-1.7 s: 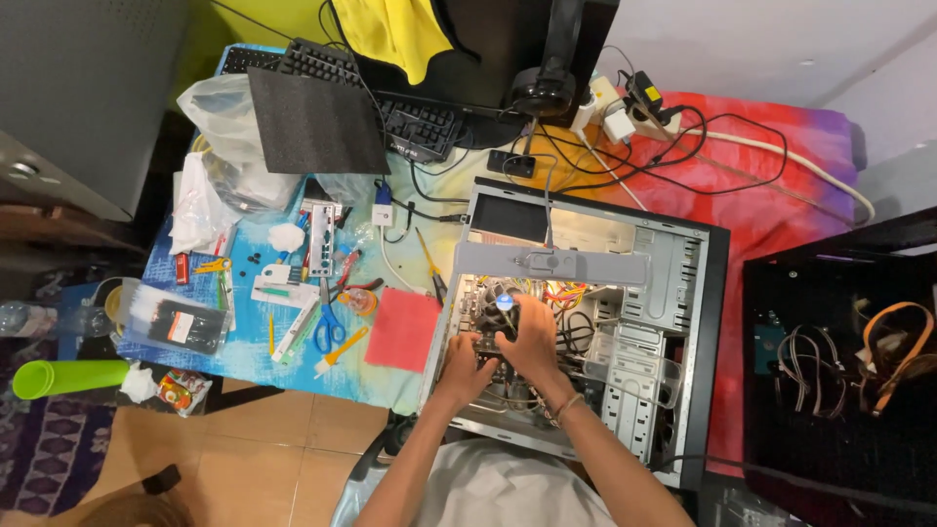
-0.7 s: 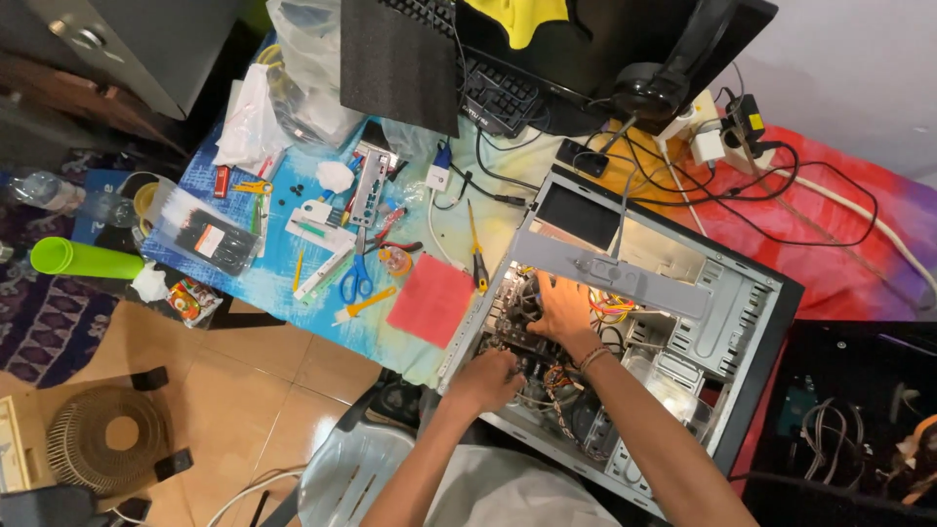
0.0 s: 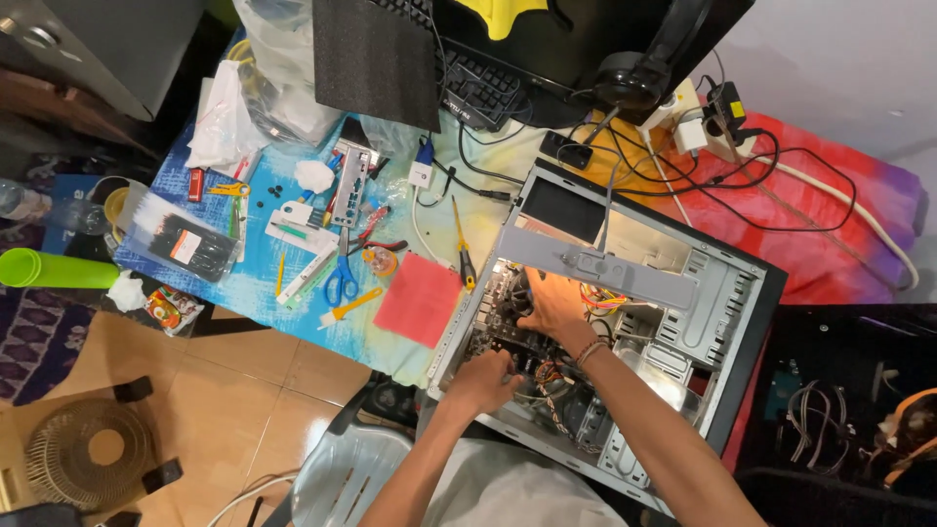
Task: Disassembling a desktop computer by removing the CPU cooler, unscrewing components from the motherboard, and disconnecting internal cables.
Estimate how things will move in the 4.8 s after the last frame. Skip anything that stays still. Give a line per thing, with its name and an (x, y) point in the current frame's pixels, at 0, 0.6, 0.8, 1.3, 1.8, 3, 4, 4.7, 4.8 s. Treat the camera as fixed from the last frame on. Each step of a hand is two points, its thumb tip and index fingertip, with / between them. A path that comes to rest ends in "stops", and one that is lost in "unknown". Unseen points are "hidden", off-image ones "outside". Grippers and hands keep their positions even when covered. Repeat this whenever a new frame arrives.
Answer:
gray LED lamp bar: (597, 268) (597, 268) (597, 268) (597, 268) (597, 268) (607, 237) (600, 240) stops
left hand: (520, 378)/(509, 374) (517, 384)/(504, 378) (517, 386)/(504, 378) (512, 355)/(508, 345) (553, 356)/(533, 377) (560, 242)/(581, 209) (560, 290)/(571, 287) (463, 337)/(486, 289) (423, 281)/(442, 253)
right hand: (520, 323)/(528, 263) (522, 327)/(526, 281) (521, 329)/(526, 283) (526, 330)/(545, 289) (556, 373)/(553, 345) (623, 269)/(642, 234) (569, 298)/(562, 298) (487, 262)/(424, 252) (476, 262)/(411, 262)

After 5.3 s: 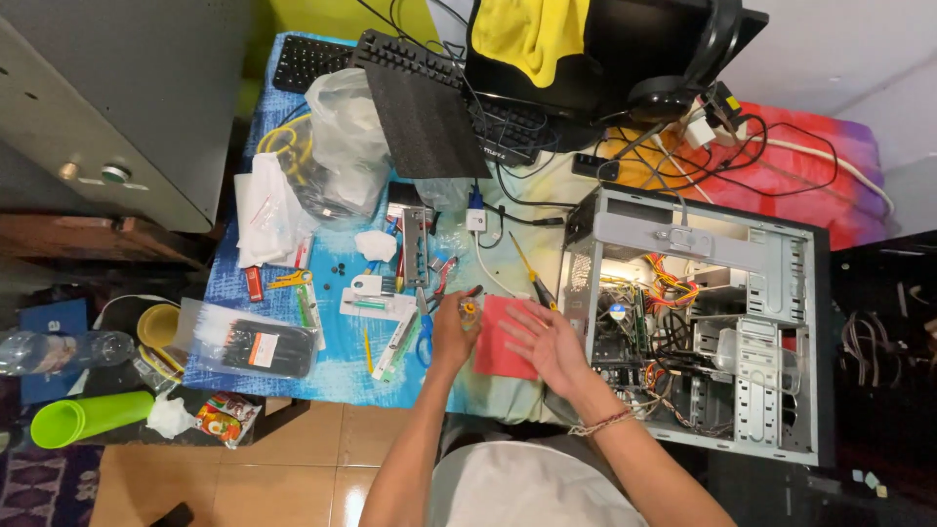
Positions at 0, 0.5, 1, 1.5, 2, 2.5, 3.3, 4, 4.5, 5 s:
small clear bottle with orange ends: (467, 312) (476, 301) (528, 248) (549, 189) (556, 176) (560, 183) stops
clear phone case: (758, 360) (758, 360) (758, 360) (758, 360) (758, 360) (758, 360) (753, 369) (811, 346) (855, 360) (815, 354)
left hand: (481, 321)/(466, 293) (487, 311)/(475, 284) (561, 267)/(528, 240) (556, 203)/(552, 175) (557, 188)/(558, 162) (650, 173)/(658, 153) (764, 335)/(763, 327) (816, 338)/(812, 326) (895, 363)/(849, 342) (847, 338)/(857, 340)
right hand: (540, 309)/(521, 302) (528, 319)/(520, 310) (549, 281)/(546, 254) (541, 212)/(554, 205) (547, 182)/(575, 179) (658, 182)/(647, 164) (821, 409)/(793, 405) (854, 387)/(849, 378) (877, 405)/(881, 399) (851, 372)/(876, 352)

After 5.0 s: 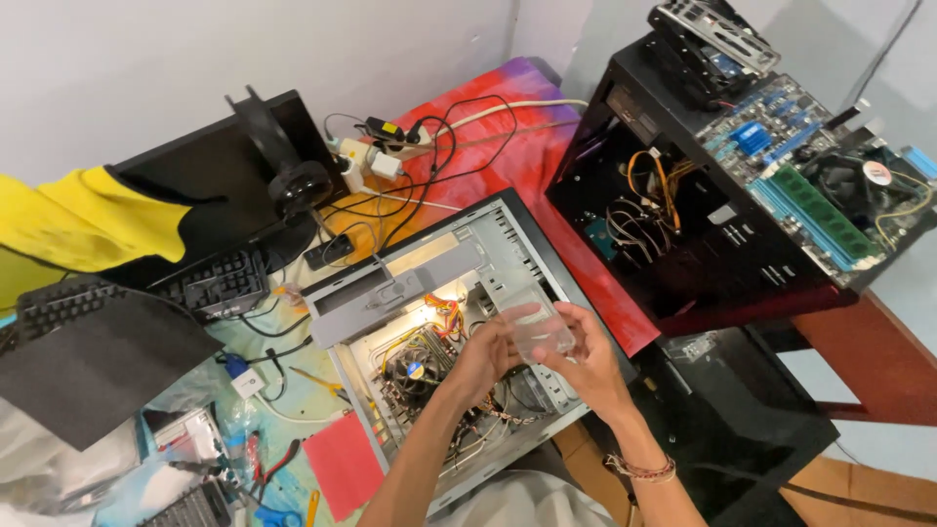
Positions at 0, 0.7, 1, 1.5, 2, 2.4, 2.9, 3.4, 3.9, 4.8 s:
clear phone case: (536, 325) (388, 347) (391, 350) (396, 355) (343, 391) outside outside outside stops
black precision screwdriver: (196, 467) (196, 467) (196, 467) (196, 467) (196, 467) (196, 467) (196, 467) (196, 467) (190, 469) (222, 510)
left hand: (515, 321)/(538, 305) (362, 379)/(381, 344) (358, 373)/(380, 348) (356, 369)/(387, 352) (303, 422)/(332, 394) outside outside outside outside outside
right hand: (533, 351)/(557, 305) (405, 368)/(406, 348) (409, 377)/(406, 348) (389, 373)/(376, 343) (334, 413)/(317, 404) outside/(183, 519) outside outside (183, 501)/(179, 486) (223, 517)/(224, 516)

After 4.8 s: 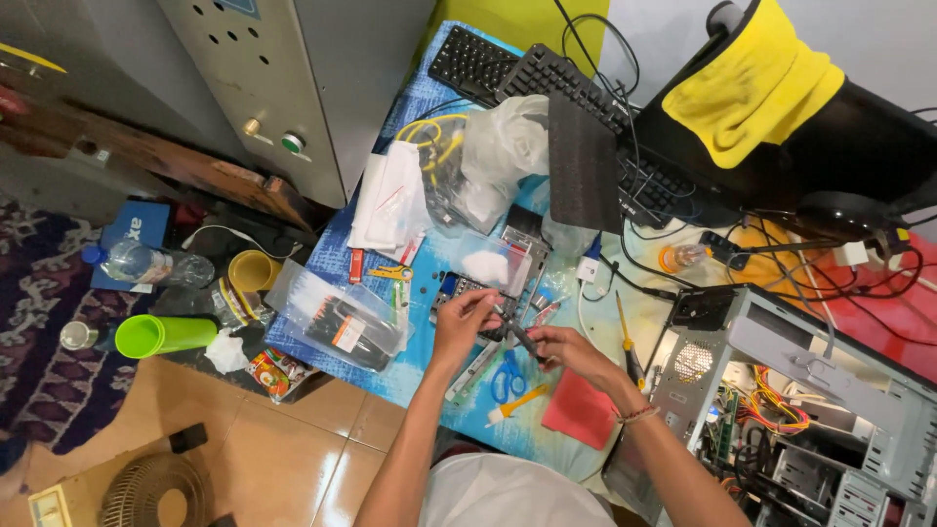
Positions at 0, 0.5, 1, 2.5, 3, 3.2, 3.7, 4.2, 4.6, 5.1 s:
black precision screwdriver: (521, 335) (513, 346) (533, 341) (570, 332) (543, 326) (535, 325) (527, 312) stops
left hand: (491, 298)/(498, 292) (456, 311)/(462, 309) (478, 330)/(480, 326) (568, 379)/(552, 348) (473, 345)/(474, 334) (470, 356)/(468, 350) (480, 349)/(477, 347) (469, 334)/(472, 329) (477, 331)/(480, 324) (483, 332)/(485, 327)
right hand: (538, 348)/(527, 343) (518, 349)/(512, 353) (539, 348)/(531, 352) (556, 361)/(546, 374) (535, 332)/(531, 344) (525, 333)/(524, 345) (506, 320)/(513, 329) stops

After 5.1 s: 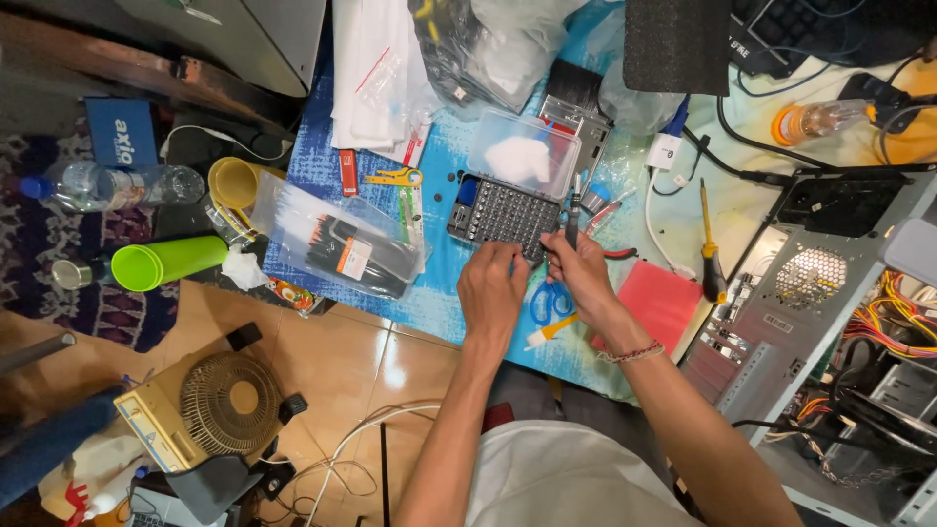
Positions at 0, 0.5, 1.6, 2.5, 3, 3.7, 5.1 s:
black precision screwdriver: (572, 222) (573, 223) (571, 224) (573, 225) (572, 231) (569, 241) (661, 244)
screwdriver bit case with clear lid: (504, 218) (504, 218) (504, 218) (504, 218) (504, 218) (504, 218) (555, 266)
left hand: (515, 256)/(519, 249) (513, 257)/(516, 250) (510, 263)/(516, 253) (512, 263)/(519, 261) (509, 293)/(507, 255) (504, 304)/(493, 257) (482, 276)/(479, 267)
right hand: (544, 236)/(551, 248) (543, 237)/(551, 249) (543, 238)/(552, 249) (546, 239)/(555, 250) (546, 248)/(555, 260) (543, 260)/(555, 271) (616, 262)/(628, 259)

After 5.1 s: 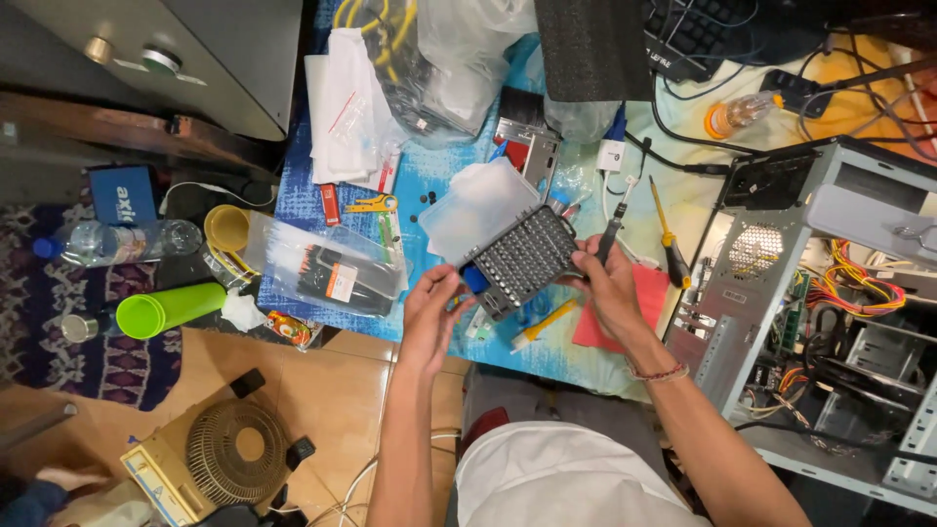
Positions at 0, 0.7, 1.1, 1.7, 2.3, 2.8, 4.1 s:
black precision screwdriver: (612, 230) (648, 232) (643, 234) (623, 277) (639, 319) (580, 370) (496, 431)
screwdriver bit case with clear lid: (521, 262) (551, 299) (550, 310) (532, 323) (533, 309) (527, 304) (460, 368)
left hand: (453, 277)/(452, 270) (494, 353)/(485, 287) (472, 336)/(475, 296) (430, 303)/(495, 277) (431, 295)/(490, 271) (439, 299)/(487, 265) (384, 380)/(420, 330)
right hand: (574, 251)/(585, 248) (614, 255)/(622, 256) (602, 258)/(610, 258) (570, 307)/(594, 290) (594, 336)/(614, 345) (568, 391)/(566, 332) (516, 451)/(531, 454)

